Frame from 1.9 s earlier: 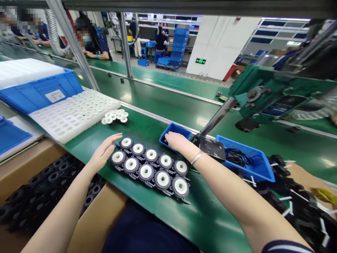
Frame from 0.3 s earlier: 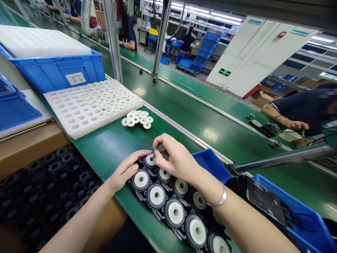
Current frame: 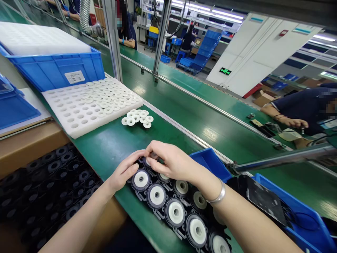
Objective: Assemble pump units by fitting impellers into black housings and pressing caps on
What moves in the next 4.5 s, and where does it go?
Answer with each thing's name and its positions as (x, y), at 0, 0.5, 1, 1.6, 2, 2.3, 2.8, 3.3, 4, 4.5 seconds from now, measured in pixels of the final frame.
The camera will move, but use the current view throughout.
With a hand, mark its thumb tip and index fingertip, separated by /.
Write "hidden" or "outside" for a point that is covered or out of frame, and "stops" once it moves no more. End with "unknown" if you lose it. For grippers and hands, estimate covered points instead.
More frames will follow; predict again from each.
gray-handled pointed metal tool: (154, 155) (170, 151) (178, 165) (201, 168) (199, 185) (203, 182) (196, 186) (245, 198) hidden hidden
white impeller with black rotor: (164, 176) (164, 176) (164, 176) (164, 176) (164, 176) (164, 176) (175, 184) (193, 185) outside outside
left hand: (136, 164)/(147, 152) (138, 164)/(149, 152) (139, 164)/(150, 153) (138, 164)/(148, 152) (137, 163)/(148, 153) (137, 162)/(148, 153) (136, 162)/(147, 153) (179, 213)/(178, 168) outside outside
right hand: (151, 158)/(149, 157) (165, 148)/(164, 144) (172, 162)/(170, 158) (193, 165)/(192, 162) (193, 181)/(191, 180) (196, 177)/(196, 176) (189, 184)/(189, 184) (227, 194)/(234, 195) unknown

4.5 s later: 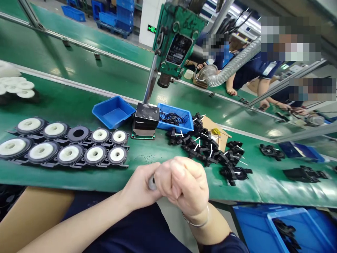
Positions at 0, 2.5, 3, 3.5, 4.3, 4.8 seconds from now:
gray-handled pointed metal tool: (159, 180) (153, 172) (150, 169) (147, 165) (137, 135) (104, 103)
white impeller with black rotor: (153, 183) (147, 174) (145, 173) (147, 170) (70, 118) (81, 131)
right hand: (175, 165)/(183, 197) (162, 159)/(174, 185) (153, 155)/(166, 178) (156, 142)/(168, 169) (158, 93)/(164, 122) (100, 69)/(111, 97)

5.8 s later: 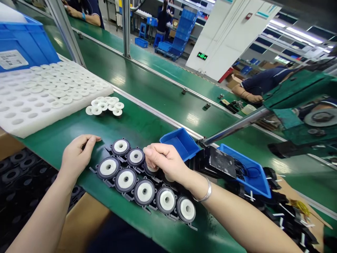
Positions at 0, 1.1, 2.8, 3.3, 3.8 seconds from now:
white impeller with black rotor: (189, 186) (189, 186) hidden (203, 187) (251, 244)
right hand: (145, 152)/(156, 167) (186, 156)/(195, 175) (197, 176)/(204, 192) (217, 165)/(229, 191) outside

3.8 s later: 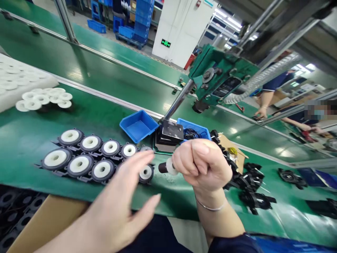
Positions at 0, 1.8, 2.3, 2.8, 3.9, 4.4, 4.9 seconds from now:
gray-handled pointed metal tool: (178, 164) (200, 200) (198, 197) (219, 193) hidden hidden hidden
white impeller with black rotor: (170, 167) (195, 200) (194, 197) (182, 192) (147, 152) stops
right hand: (199, 145)/(208, 172) (209, 201)/(219, 221) (208, 190)/(216, 212) (243, 181)/(249, 208) (182, 130)/(184, 150) (141, 137)/(150, 151) (143, 113)/(155, 135)

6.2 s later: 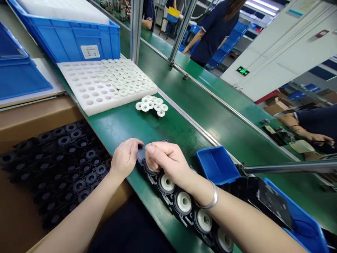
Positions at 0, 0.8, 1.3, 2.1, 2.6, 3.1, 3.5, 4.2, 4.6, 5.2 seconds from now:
white impeller with black rotor: (184, 202) (184, 202) (184, 202) (193, 209) (201, 215) (236, 243) outside outside outside outside
left hand: (137, 143)/(144, 146) (136, 143)/(144, 147) (136, 143)/(144, 146) (136, 143)/(143, 147) (136, 143)/(143, 147) (178, 218)/(186, 189) unknown
right hand: (148, 146)/(161, 166) (174, 174)/(187, 194) (202, 173)/(221, 205) (204, 210)/(218, 232) (243, 225)/outside outside unknown

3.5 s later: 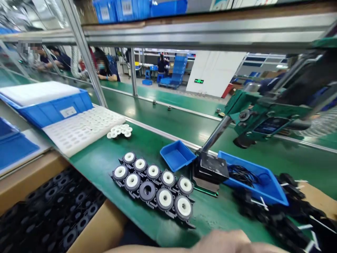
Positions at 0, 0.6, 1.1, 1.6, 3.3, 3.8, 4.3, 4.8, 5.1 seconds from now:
gray-handled pointed metal tool: hidden hidden outside outside hidden hidden outside outside (247, 237)
white impeller with black rotor: (196, 224) outside outside outside outside outside (208, 236) (177, 212) (147, 189)

